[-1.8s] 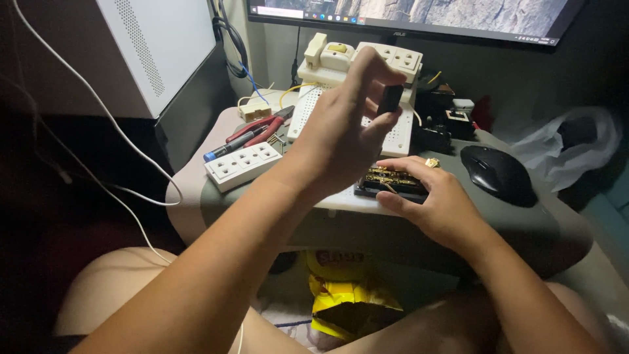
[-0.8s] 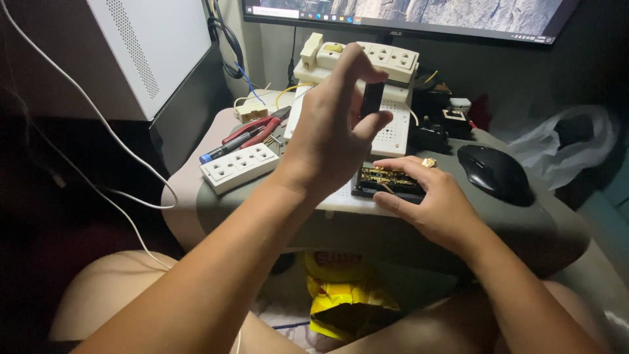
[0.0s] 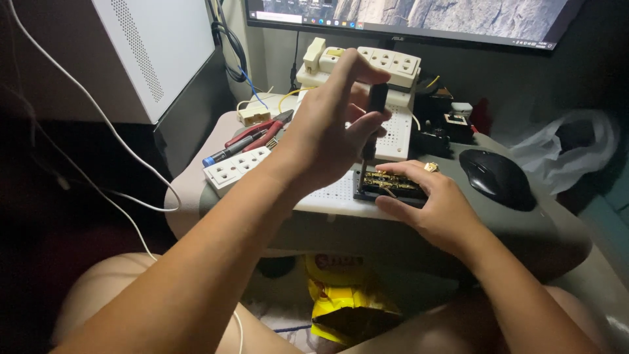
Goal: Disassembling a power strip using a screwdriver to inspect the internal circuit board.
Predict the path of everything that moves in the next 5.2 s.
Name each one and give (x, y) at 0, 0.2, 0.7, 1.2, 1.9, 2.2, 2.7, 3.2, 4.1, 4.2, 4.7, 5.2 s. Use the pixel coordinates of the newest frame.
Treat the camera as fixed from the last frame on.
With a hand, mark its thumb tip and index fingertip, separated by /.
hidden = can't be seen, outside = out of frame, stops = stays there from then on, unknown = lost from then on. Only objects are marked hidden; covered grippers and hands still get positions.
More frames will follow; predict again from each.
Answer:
black-handled screwdriver: (372, 133) (378, 111) (379, 111) (377, 129) (378, 141) (376, 150) (376, 155) (367, 148) (371, 142) (374, 145) hidden hidden
black socket base with brass contacts: (393, 188) (394, 188) (393, 188) (393, 187) (381, 183) (381, 183) (378, 181) (379, 183) (380, 184) (380, 184) (379, 185) (390, 179)
left hand: (385, 120)/(380, 83) (393, 125)/(382, 86) (393, 127)/(379, 86) (388, 124)/(385, 84) (394, 129)/(401, 110) (389, 129)/(376, 131) (391, 147)/(382, 139) (375, 130)/(361, 133) (392, 124)/(426, 121) (417, 108)/(436, 112) (402, 97)/(418, 85) (404, 104)/(427, 82)
right hand: (376, 202)/(375, 171) (378, 201)/(377, 170) (377, 201)/(377, 171) (378, 190)/(372, 169) (369, 196)/(379, 180) (369, 195)/(369, 174) (366, 196)/(368, 168) (369, 196)/(370, 179) (373, 196)/(370, 169) (372, 197)/(371, 174) (373, 192)/(362, 169) (368, 196)/(366, 162)

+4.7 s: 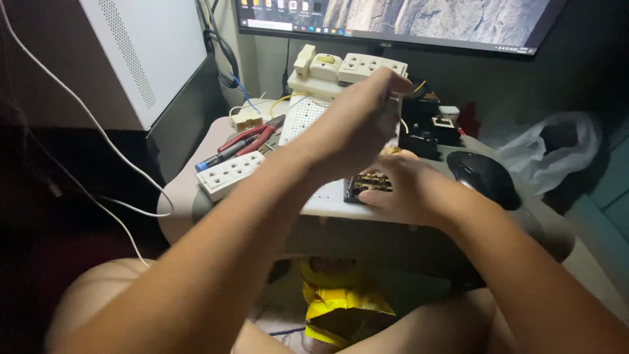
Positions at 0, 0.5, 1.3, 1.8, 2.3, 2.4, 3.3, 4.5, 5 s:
black-handled screwdriver: hidden hidden (368, 107) (365, 110) (377, 114) (367, 114) (297, 137) (421, 116) (435, 130)
black socket base with brass contacts: (371, 187) (382, 182) (371, 185) (372, 184) (372, 184) (372, 185) (375, 197) (397, 193) (397, 193)
left hand: (392, 102)/(407, 90) (393, 109)/(415, 88) (383, 118)/(369, 97) (381, 122)/(371, 93) (377, 126)/(385, 93) (381, 131)/(373, 98) (310, 116)/(265, 93) (434, 101)/(425, 72) (437, 121)/(454, 83)
right hand: (365, 194)/(355, 172) (361, 198)/(359, 165) (363, 196)/(343, 182) (365, 198)/(345, 180) (364, 196)/(353, 171) (363, 196)/(346, 179) (346, 192)/(351, 191) (427, 187)/(418, 177) (426, 189)/(418, 178)

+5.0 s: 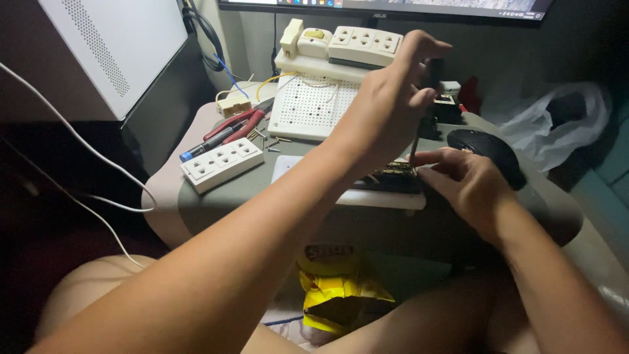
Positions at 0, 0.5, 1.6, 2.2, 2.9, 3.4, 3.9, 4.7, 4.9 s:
black-handled screwdriver: (427, 108) (437, 82) (433, 109) (440, 98) (436, 87) (435, 87) (436, 87) (447, 84) (440, 83)
left hand: (429, 98)/(446, 54) (442, 95)/(443, 61) (442, 98)/(450, 59) (443, 97)/(451, 55) (438, 107)/(440, 62) (443, 100)/(439, 58) (451, 103)/(440, 59) (440, 98)/(458, 54) (448, 98)/(446, 54)
right hand: (420, 173)/(412, 161) (409, 162)/(406, 171) (399, 195)/(404, 164) stops

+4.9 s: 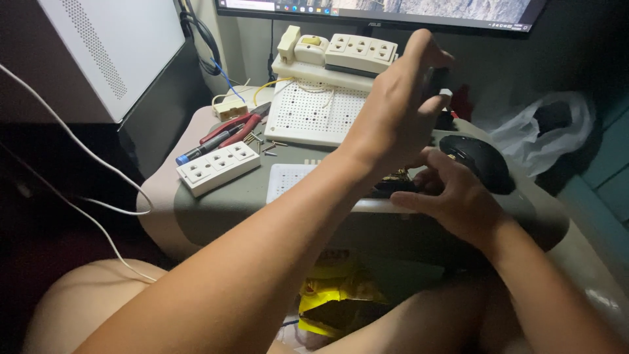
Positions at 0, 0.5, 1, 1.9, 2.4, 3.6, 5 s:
left hand: (443, 104)/(441, 61) (443, 104)/(446, 58) (451, 103)/(450, 52) (446, 104)/(437, 56) (442, 105)/(441, 59) stops

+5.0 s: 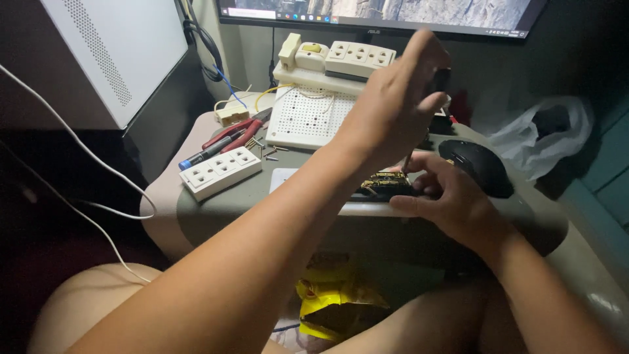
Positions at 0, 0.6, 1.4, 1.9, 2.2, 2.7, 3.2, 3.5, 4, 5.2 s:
black-handled screwdriver: (432, 98) (359, 67) hidden hidden hidden hidden hidden hidden hidden hidden
black socket base with brass contacts: (384, 187) (377, 187) (376, 186) (376, 188) (377, 187) (376, 188) (376, 188) (376, 188) (377, 188) (366, 182)
left hand: (445, 102)/(439, 64) (371, 75)/(362, 49) (358, 198)/(349, 176) (359, 204)/(347, 174) (356, 205)/(346, 175) (358, 205)/(347, 176) (357, 204)/(347, 175) (359, 204)/(347, 175) (359, 205)/(347, 175) (353, 217)/(341, 168)
right hand: (395, 203)/(398, 173) (412, 173)/(397, 166) (410, 181)/(403, 179) (412, 181)/(402, 182) (410, 182)/(403, 181) (410, 183)/(399, 183) (414, 180)/(404, 180) (413, 186)/(404, 185) (417, 175)/(411, 178) (374, 194)/(368, 162)

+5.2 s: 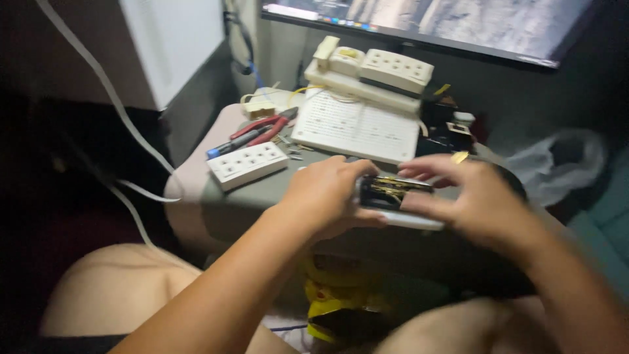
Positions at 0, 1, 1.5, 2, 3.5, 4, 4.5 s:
black-handled screwdriver: hidden hidden hidden hidden (297, 259) (306, 261) (303, 218)
black socket base with brass contacts: (395, 193) (462, 162) (492, 159) (521, 156) (475, 158) (475, 164) (465, 177)
small white perforated board: (385, 215) (395, 199) (417, 229) (394, 197) (381, 199) stops
left hand: (385, 225)/(375, 176) (378, 240)/(360, 169) (392, 273)/(375, 200) (392, 232)/(373, 174) (318, 260)/(330, 243) (331, 268)/(339, 247) (323, 224)/(326, 213)
right hand: (406, 205)/(402, 174) (466, 176)/(457, 134) (618, 94)/(573, 111) (558, 170)/(562, 138) (475, 174)/(480, 136) (466, 180)/(476, 142) (464, 195)/(476, 153)

